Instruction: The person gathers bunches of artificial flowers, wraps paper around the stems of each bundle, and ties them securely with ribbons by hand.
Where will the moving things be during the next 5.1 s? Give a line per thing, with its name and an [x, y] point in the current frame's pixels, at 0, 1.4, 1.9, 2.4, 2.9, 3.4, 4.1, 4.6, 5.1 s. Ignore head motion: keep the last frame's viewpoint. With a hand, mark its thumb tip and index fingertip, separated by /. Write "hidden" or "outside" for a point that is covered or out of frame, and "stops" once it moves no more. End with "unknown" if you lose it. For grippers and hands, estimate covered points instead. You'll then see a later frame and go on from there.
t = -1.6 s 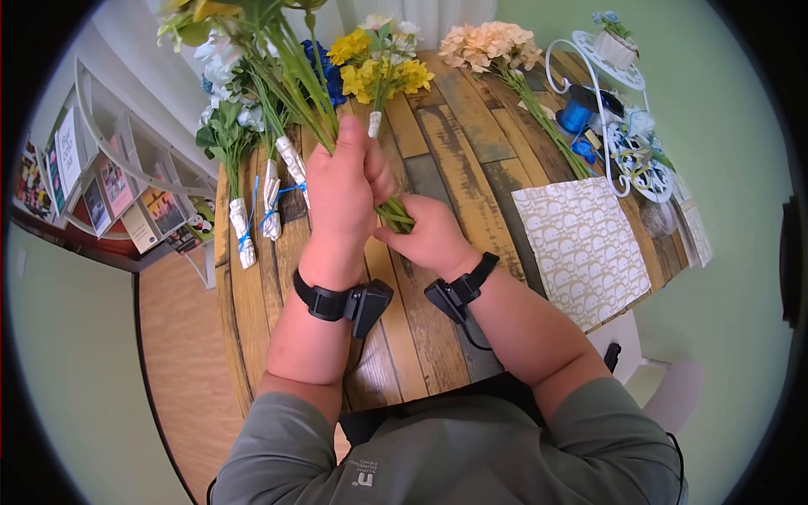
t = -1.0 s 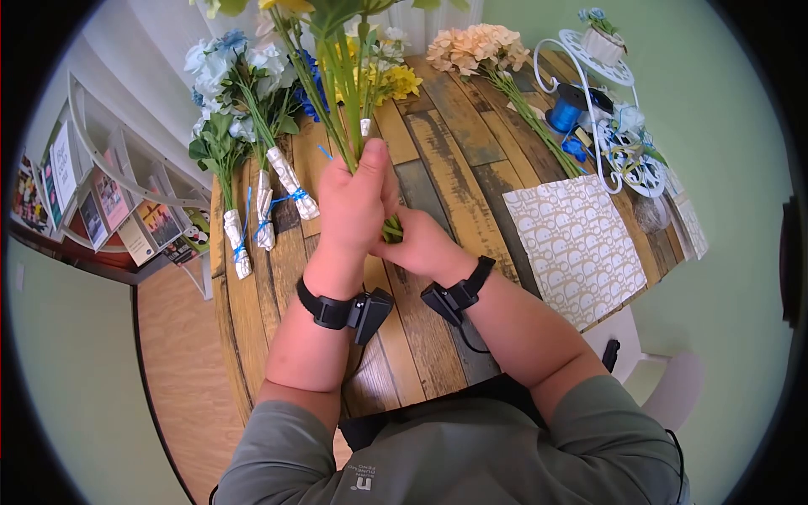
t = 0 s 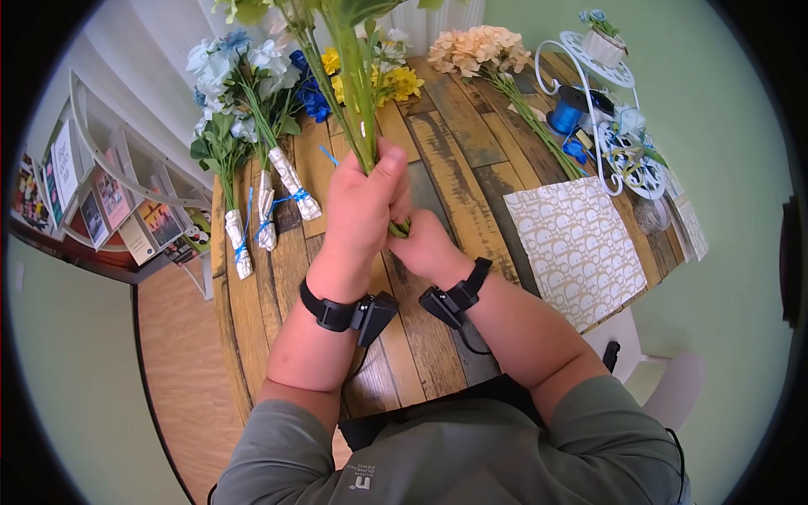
bunch of blue, green and yellow artificial flowers: [357, 107] [409, 99] [371, 84] [188, 98] [245, 89] [258, 88] [273, 85] [263, 87] [253, 89]
patterned wrapping paper sheet with tan back: [574, 250] [574, 250] [574, 250] [574, 250] [574, 250] [574, 250] [578, 247] [578, 245] [554, 205]
left hand: [393, 144]/[389, 171] [415, 170]/[426, 181] [379, 150]/[389, 165] [205, 147]/[262, 150] [249, 135]/[299, 147] [261, 133]/[311, 149] [273, 131]/[322, 154] unknown
right hand: [374, 233]/[378, 226] [373, 235]/[370, 217] [379, 258]/[375, 229] [411, 287]/[395, 275] [571, 280]/[572, 268] [556, 314]/[569, 292] [569, 311]/[567, 285] [573, 295]/[574, 299] [575, 267]/[576, 263]

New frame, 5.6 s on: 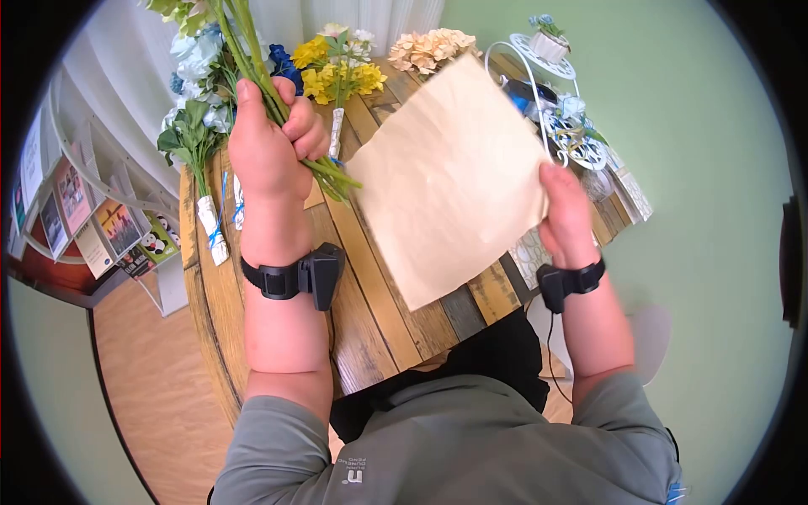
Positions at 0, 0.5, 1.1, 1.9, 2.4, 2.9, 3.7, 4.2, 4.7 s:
bunch of blue, green and yellow artificial flowers: [246, 44] [294, 44] [325, 53] [436, 79] [400, 68] [426, 93] [420, 83] [374, 111] [367, 117]
patterned wrapping paper sheet with tan back: [448, 181] [431, 243] [423, 243] [423, 243] [423, 243] [423, 243] [424, 234] [441, 233] [443, 231]
left hand: [244, 83]/[290, 93] [286, 81]/[327, 98] [313, 82]/[355, 102] [397, 110]/[419, 157] [388, 109]/[417, 147] [345, 224]/[330, 231] [360, 209]/[363, 201] [378, 204]/[382, 191] [366, 188]/[383, 189]
right hand: [542, 164]/[524, 160] [507, 223]/[496, 224] [511, 211]/[510, 193] [389, 211]/[385, 208] [389, 206]/[383, 196] [402, 176]/[399, 180] [407, 174]/[409, 175] [382, 199]/[385, 205] [381, 210]/[383, 210]

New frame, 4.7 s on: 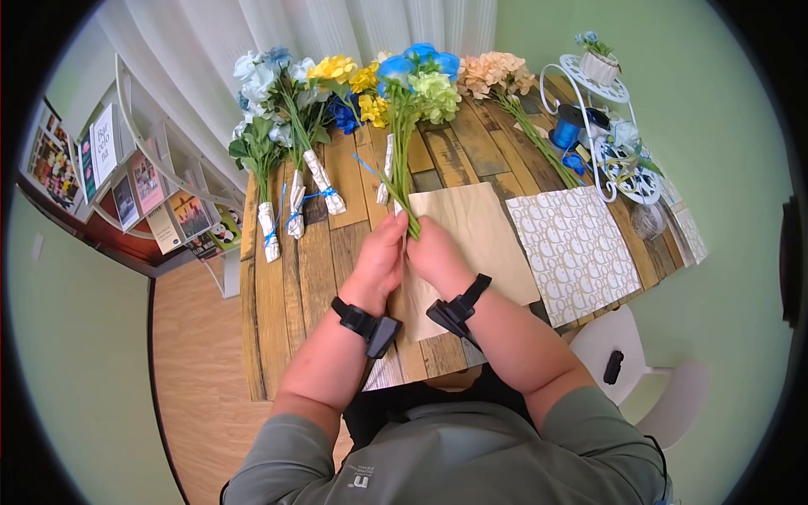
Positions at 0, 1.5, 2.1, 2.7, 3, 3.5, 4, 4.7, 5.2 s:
bunch of blue, green and yellow artificial flowers: [401, 145] [399, 154] [401, 153] [396, 150] [397, 146] [428, 150] [416, 69] [307, 75] [338, 74]
patterned wrapping paper sheet with tan back: [462, 259] [440, 275] [417, 270] [379, 294] [363, 286] [420, 286] [478, 240] [383, 186] [367, 203]
left hand: [397, 211]/[414, 213] [408, 228]/[409, 212] [411, 226]/[413, 210] [394, 213]/[403, 219] [383, 216]/[397, 218] [412, 226]/[424, 220] [438, 171]/[428, 143] [348, 145]/[331, 120] [370, 155]/[349, 124]
right hand: [409, 233]/[414, 233] [459, 264]/[473, 280] [388, 304]/[426, 309] [439, 203]/[440, 228] [421, 213]/[418, 218] [420, 217]/[413, 227] [448, 205]/[444, 167] [423, 175]/[441, 198] [350, 272]/[379, 262]

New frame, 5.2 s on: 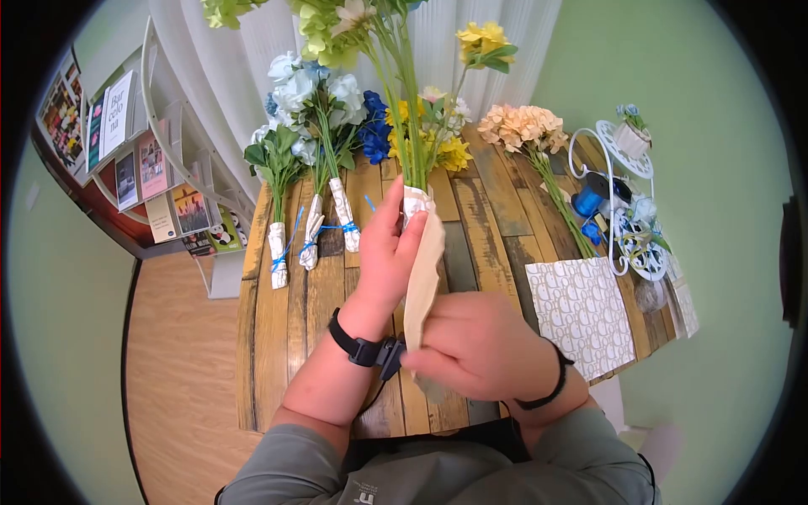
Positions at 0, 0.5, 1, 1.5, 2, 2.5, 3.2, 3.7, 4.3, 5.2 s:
bunch of blue, green and yellow artificial flowers: [404, 114] [365, 119] [390, 119] [366, 129] [323, 130] [347, 122] [387, 133] [425, 149] [443, 141] [335, 131]
patterned wrapping paper sheet with tan back: [424, 278] [446, 269] [456, 287] [459, 310] [434, 273] [429, 262] [425, 274] [438, 269] [442, 267] [386, 289]
left hand: [423, 215]/[404, 174] [405, 208]/[383, 169] [421, 218]/[393, 175] [398, 215]/[431, 189] [384, 198]/[402, 195] [396, 198]/[400, 194] [383, 197]/[412, 193] [413, 204]/[426, 191] [437, 219]/[446, 210] [358, 196]/[396, 187]
right hand: [410, 361]/[436, 350] [408, 253]/[403, 218] [409, 279]/[403, 247] [409, 292]/[386, 263] [441, 235]/[427, 238] [471, 247]/[482, 263] [441, 269]/[466, 287] [441, 288]/[448, 282] [445, 285]/[458, 294] [466, 231]/[457, 242]

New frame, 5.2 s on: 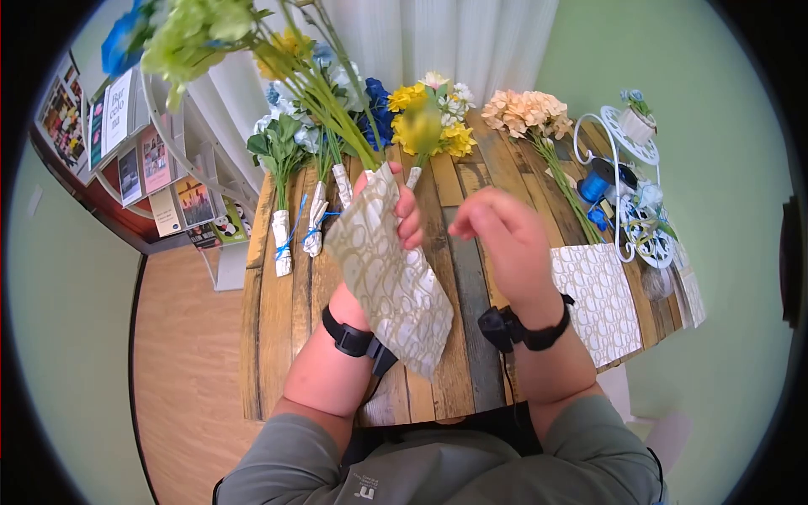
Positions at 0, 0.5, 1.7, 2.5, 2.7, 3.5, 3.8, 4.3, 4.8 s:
bunch of blue, green and yellow artificial flowers: [335, 114] [306, 119] [367, 127] [309, 125] [306, 131] [317, 128] [337, 132] [344, 131] [344, 116]
patterned wrapping paper sheet with tan back: [389, 271] [371, 258] [399, 266] [395, 242] [398, 237] [397, 255] [408, 247] [417, 248] [402, 257]
left hand: [359, 178]/[397, 168] [361, 192]/[381, 158] [356, 179]/[399, 191] [357, 167]/[369, 160] [358, 164]/[366, 158] [368, 173]/[380, 170] [389, 176]/[398, 169] [370, 182]/[410, 150] [390, 186]/[410, 167]
right hand: [468, 210]/[460, 222] [399, 241]/[403, 216] [415, 244]/[384, 280] [430, 238]/[414, 228] [422, 240]/[437, 247] [441, 219]/[437, 232] [403, 233]/[396, 216] [420, 234]/[398, 247] [392, 253]/[378, 252]

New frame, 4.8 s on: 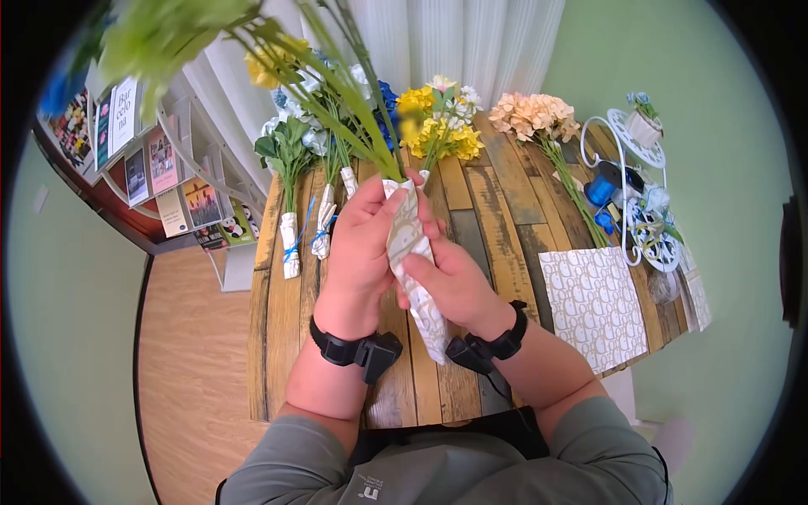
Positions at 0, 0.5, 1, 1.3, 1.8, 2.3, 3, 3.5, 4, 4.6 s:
bunch of blue, green and yellow artificial flowers: [353, 120] [390, 122] [389, 143] [406, 126] [420, 126] [396, 130] [352, 136] [322, 133] [305, 136] [325, 139]
patterned wrapping paper sheet with tan back: [412, 261] [417, 264] [412, 282] [424, 268] [425, 266] [418, 261] [399, 260] [394, 265] [385, 260] [391, 257]
left hand: [400, 191]/[420, 172] [393, 188]/[421, 180] [403, 248]/[427, 191] [442, 235]/[423, 176] [397, 181]/[432, 190] [420, 187]/[418, 191] [379, 169]/[388, 190] [355, 165]/[368, 185] [340, 162]/[353, 178] [356, 167]/[369, 182]
right hand: [402, 258]/[387, 256] [404, 273]/[399, 270] [413, 285]/[416, 298] [411, 263]/[413, 274] [400, 274]/[396, 233] [392, 260]/[396, 227] [407, 301]/[401, 297] [430, 262]/[414, 212] [385, 292]/[378, 292] [406, 287]/[409, 276]

